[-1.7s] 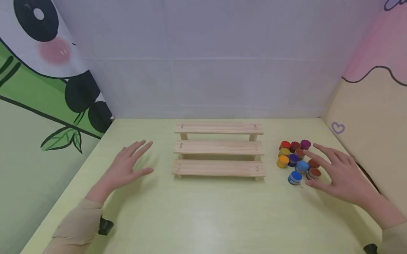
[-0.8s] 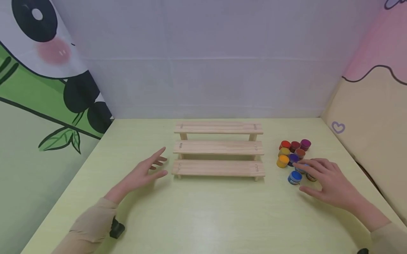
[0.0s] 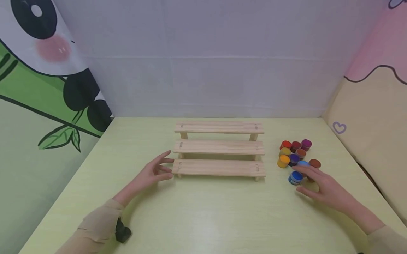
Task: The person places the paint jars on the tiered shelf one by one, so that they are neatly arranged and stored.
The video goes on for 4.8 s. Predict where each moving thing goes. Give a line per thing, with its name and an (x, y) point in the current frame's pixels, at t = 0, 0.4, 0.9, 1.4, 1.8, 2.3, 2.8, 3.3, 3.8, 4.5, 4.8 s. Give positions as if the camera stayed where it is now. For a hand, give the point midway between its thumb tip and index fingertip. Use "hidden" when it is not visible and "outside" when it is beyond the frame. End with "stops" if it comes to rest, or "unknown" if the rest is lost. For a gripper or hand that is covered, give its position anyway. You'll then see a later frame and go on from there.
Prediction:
blue paint jar: (296, 179) (296, 179) (296, 178) (296, 178) (295, 174) (292, 159) (285, 142) (271, 129) (250, 126) (225, 123) (216, 122)
right hand: (288, 179) (289, 178) (289, 176) (289, 176) (289, 173) (285, 158) (279, 141) (266, 127) (244, 124) (218, 120) (209, 120)

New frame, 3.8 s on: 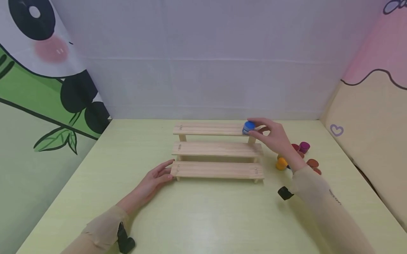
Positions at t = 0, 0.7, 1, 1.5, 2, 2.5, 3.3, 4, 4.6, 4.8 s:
blue paint jar: (249, 128) (224, 126) (215, 125) (201, 122) (187, 121) (188, 124) stops
right hand: (243, 126) (217, 123) (208, 122) (194, 119) (181, 119) (182, 121) (181, 123) (181, 123) (183, 120) (186, 117)

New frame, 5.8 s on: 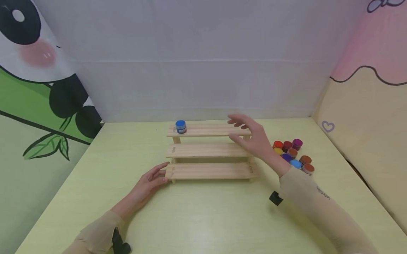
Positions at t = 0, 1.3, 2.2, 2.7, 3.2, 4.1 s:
right hand: (224, 126) (279, 161) (298, 168) (298, 170) stops

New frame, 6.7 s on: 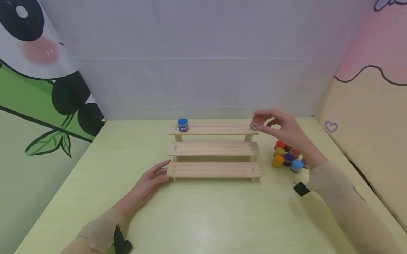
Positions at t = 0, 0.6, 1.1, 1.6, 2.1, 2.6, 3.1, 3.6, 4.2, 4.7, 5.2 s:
reddish-brown paint jar: (258, 123) (242, 116) (228, 112) (218, 109) (208, 117) (204, 119) (205, 122) (204, 124) stops
right hand: (251, 121) (236, 114) (222, 109) (212, 107) (200, 114) (196, 117) (196, 119) (196, 122) stops

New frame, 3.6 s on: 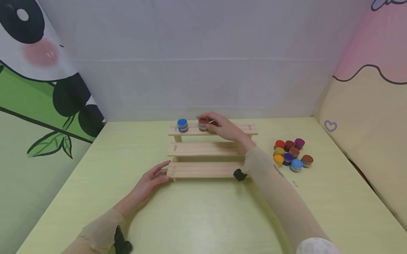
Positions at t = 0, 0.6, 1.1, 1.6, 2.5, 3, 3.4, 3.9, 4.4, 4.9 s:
right hand: (196, 122) (195, 123) (196, 123) (196, 123) (196, 122) (211, 112) (235, 113) (257, 124) (272, 137) (283, 148)

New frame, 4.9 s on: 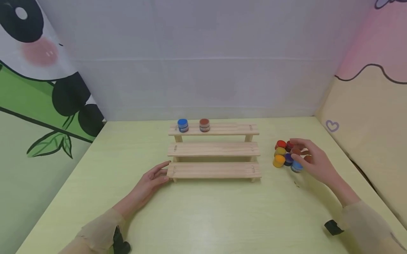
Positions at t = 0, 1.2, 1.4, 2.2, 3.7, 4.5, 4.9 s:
light blue paint jar: (297, 167) (299, 170) (299, 172) (298, 170) (288, 139) (278, 130) (266, 125)
right hand: (284, 148) (288, 167) (289, 170) (288, 168) (279, 139) (270, 129) (258, 123)

